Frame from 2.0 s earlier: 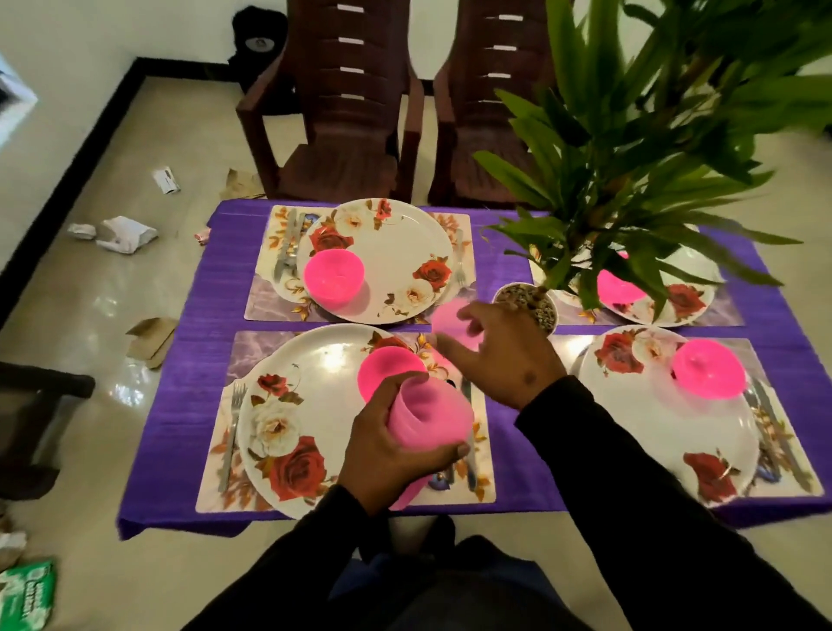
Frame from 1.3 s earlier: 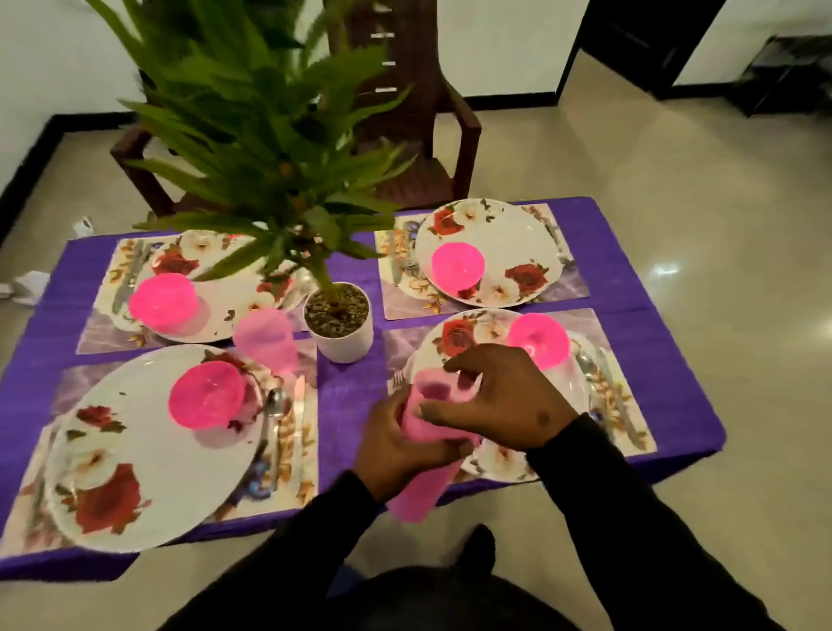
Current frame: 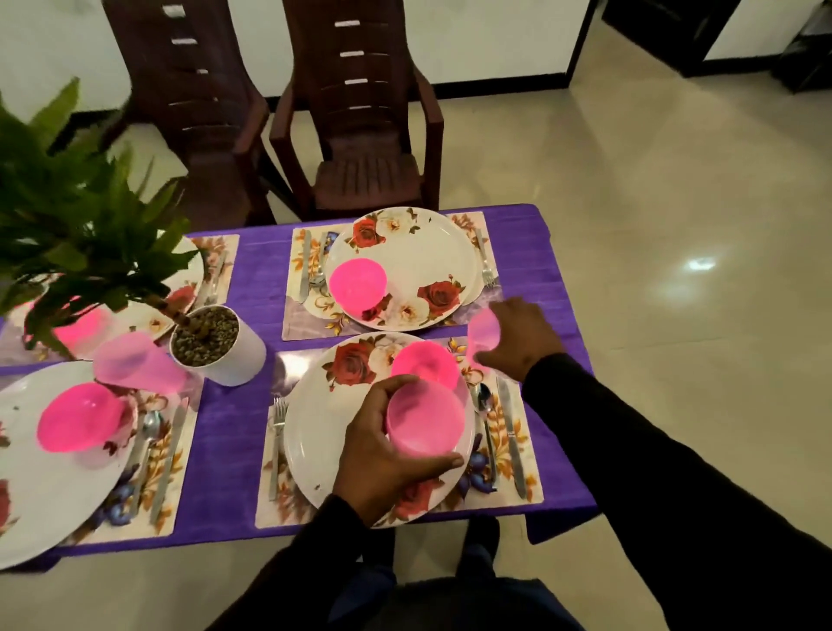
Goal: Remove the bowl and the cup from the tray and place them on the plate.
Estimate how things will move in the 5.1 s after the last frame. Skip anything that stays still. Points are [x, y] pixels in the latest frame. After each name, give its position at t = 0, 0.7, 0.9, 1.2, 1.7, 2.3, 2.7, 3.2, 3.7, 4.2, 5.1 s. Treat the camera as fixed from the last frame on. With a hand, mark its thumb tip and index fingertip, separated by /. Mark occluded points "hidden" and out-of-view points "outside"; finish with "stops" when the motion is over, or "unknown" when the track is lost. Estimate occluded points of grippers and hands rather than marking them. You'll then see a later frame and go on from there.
translucent pink cup: [425, 419] [475, 400] [504, 368] [585, 337] [749, 270] [664, 131] [596, 19] [449, 9] [357, 47] [296, 76] [279, 287]
translucent pink cup: hidden hidden hidden hidden [761, 293] [668, 146] [596, 48] [472, 30] [388, 68] [333, 114] [282, 192]
left hand: [467, 463]/[419, 380] [521, 429]/[464, 366] [561, 397]/[499, 342] [637, 349]/[581, 308] [823, 293]/[757, 250] [704, 138]/[659, 114] [625, 44]/[583, 25] [488, 11]/[444, 23] [392, 51]/[357, 70] [333, 91]/[310, 127] [274, 175]/[275, 208]
right hand: [475, 358]/[492, 312] [446, 347]/[462, 322] [476, 383]/[490, 343] [581, 348]/[597, 331] [789, 266]/[753, 227] [689, 107]/[667, 96] outside outside outside [312, 39]/[240, 46] [294, 250]/[259, 290]

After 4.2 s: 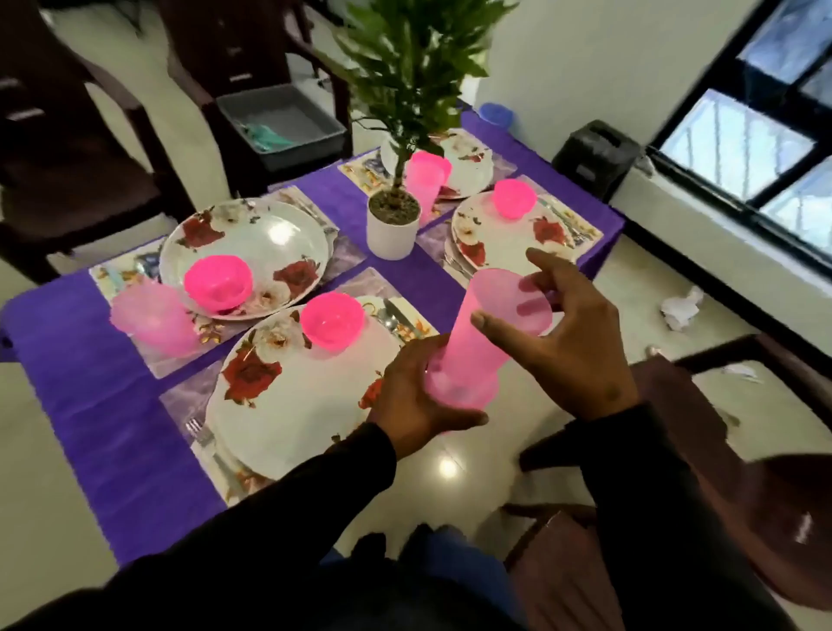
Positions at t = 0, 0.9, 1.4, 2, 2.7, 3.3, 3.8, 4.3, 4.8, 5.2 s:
translucent pink cup: [494, 325] [363, 245] [355, 264] [361, 270] stops
translucent pink cup: [460, 384] [423, 296] [416, 296] [412, 284] [460, 240] [539, 177] [578, 116] [541, 145] [532, 159] [536, 160]
left hand: [495, 414]/[457, 338] [460, 302]/[413, 265] [450, 300]/[407, 261] [449, 288]/[397, 249] [495, 251]/[454, 214] [577, 176]/[528, 167] [586, 172]/[559, 149] [589, 164]/[564, 163] [576, 149]/[552, 144] [573, 142]/[555, 137]
right hand: [474, 312]/[529, 247] [370, 257]/[362, 214] [362, 275]/[355, 230] [370, 231]/[369, 214] [462, 235]/[446, 221] [554, 165]/[533, 137] [587, 111]/[582, 82] [554, 147]/[534, 113] [546, 164]/[525, 127] [559, 138]/[544, 111]

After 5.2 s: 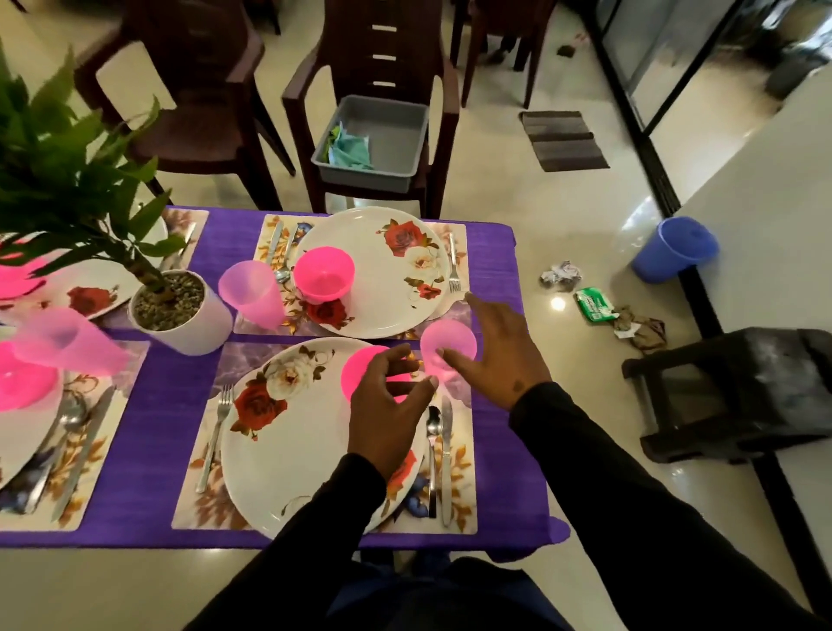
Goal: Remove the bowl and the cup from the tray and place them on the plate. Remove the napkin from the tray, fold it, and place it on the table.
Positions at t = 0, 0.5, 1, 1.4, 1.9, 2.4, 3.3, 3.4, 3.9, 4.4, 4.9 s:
teal green cloth napkin: [350, 151] [350, 151] [350, 151] [350, 151] [350, 151] [350, 151] [350, 151] [350, 151] [350, 151] [348, 148] [344, 130]
left hand: [432, 375]/[411, 347] [563, 381]/[553, 360] [716, 355]/[706, 343] [696, 297]/[691, 292] [629, 165]/[644, 162] [555, 76]/[555, 71] [414, 108]/[413, 103] [401, 118]/[400, 116] [359, 154]/[353, 157] [351, 161]/[342, 166] [353, 140]/[355, 140]
right hand: [440, 350]/[471, 294] [580, 326]/[581, 330] [744, 336]/[734, 328] [710, 271]/[700, 265] [640, 131]/[629, 129] [554, 51]/[549, 53] [418, 73]/[418, 82] [400, 78]/[400, 90] [371, 134]/[372, 141] [372, 141]/[373, 148] [364, 129]/[354, 130]

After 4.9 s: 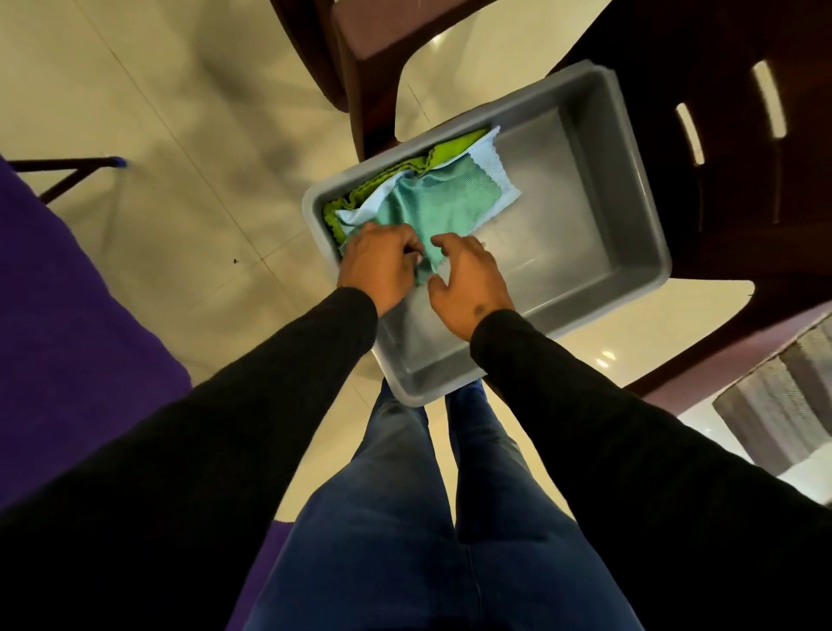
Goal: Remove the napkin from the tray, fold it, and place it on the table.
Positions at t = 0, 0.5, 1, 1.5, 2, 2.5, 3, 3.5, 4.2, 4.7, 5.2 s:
teal green cloth napkin: [432, 208] [470, 220] [686, 327] [674, 386] [764, 549] outside outside outside outside outside outside
left hand: [409, 255]/[416, 256] [474, 241]/[471, 226] [472, 286]/[471, 259] [403, 421]/[410, 412] [203, 630]/[173, 627] outside outside outside outside outside outside
right hand: [434, 277]/[433, 242] [500, 232]/[490, 222] unknown

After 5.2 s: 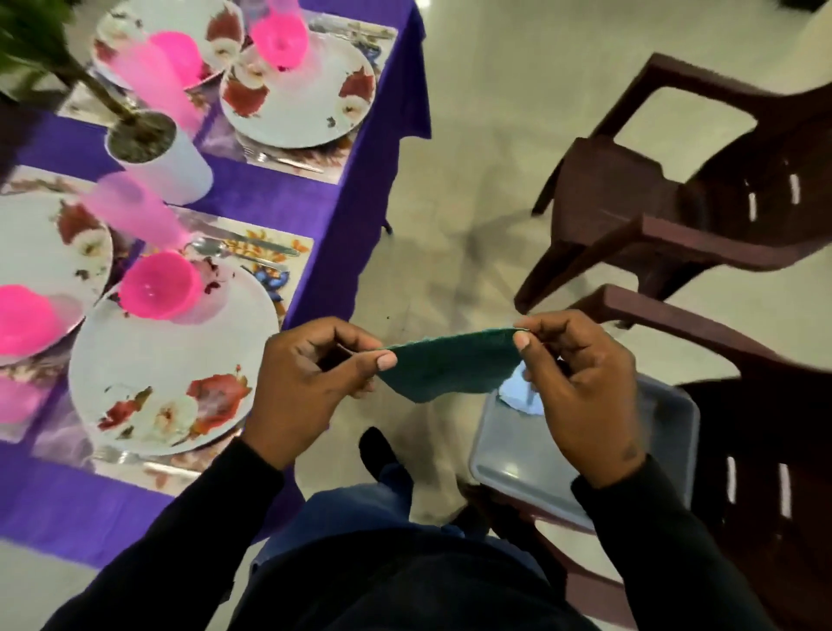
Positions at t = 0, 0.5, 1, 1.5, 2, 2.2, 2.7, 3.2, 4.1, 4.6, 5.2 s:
teal green cloth napkin: [450, 363] [274, 272] [179, 172] [140, 10] [267, 170] [253, 161] [250, 186] [250, 191] [244, 190] [244, 195] [250, 196]
left hand: [389, 355]/[380, 353] [222, 314]/[206, 295] [119, 209]/[113, 199] [83, 54]/[69, 54] [319, 221]/[311, 211] [282, 210]/[278, 206] [228, 204]/[225, 217] [224, 226]/[221, 216] [236, 213]/[219, 218] [248, 224]/[242, 226] [261, 224]/[249, 226]
right hand: [523, 334]/[518, 329] [328, 212]/[313, 202] [210, 85]/[191, 78] outside [341, 156]/[330, 162] [319, 150]/[313, 151] [253, 151]/[251, 153] [239, 158]/[236, 159] [234, 166]/[222, 159] [277, 209]/[237, 202] [300, 204]/[275, 204]

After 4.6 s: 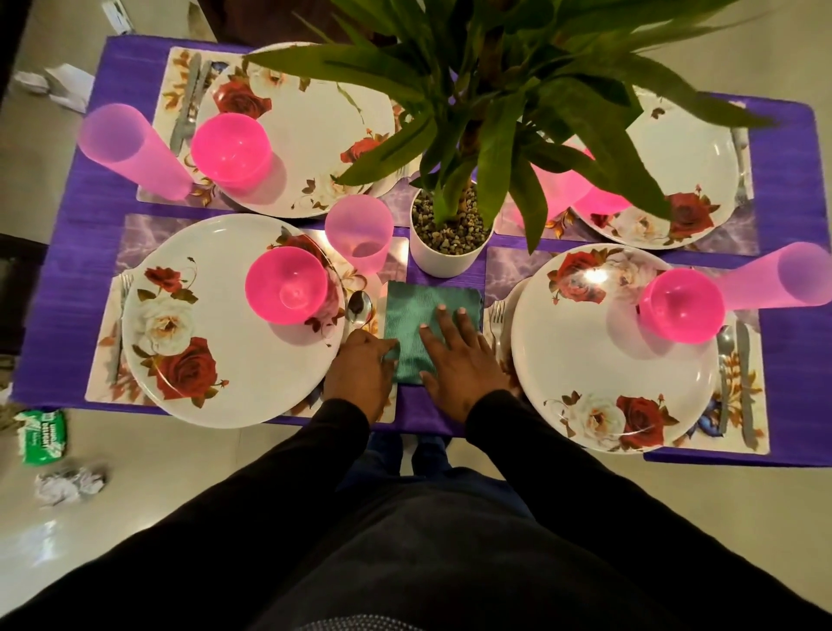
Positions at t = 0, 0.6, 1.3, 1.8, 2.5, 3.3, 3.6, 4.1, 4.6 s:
left hand: [389, 349]/[394, 333] [395, 360]/[397, 340] [400, 369]/[402, 349] [403, 333]/[406, 316] [402, 343]/[404, 315] [412, 364]/[421, 333] [417, 366]/[426, 330] [404, 345]/[401, 332] [188, 449]/[196, 443]
right hand: [423, 369]/[423, 319] [439, 392]/[437, 357] [448, 419]/[452, 406] [426, 360]/[432, 307] [462, 314]/[462, 292] [440, 351]/[445, 323] [444, 357]/[442, 334] [411, 347]/[410, 344] [206, 454]/[216, 464]

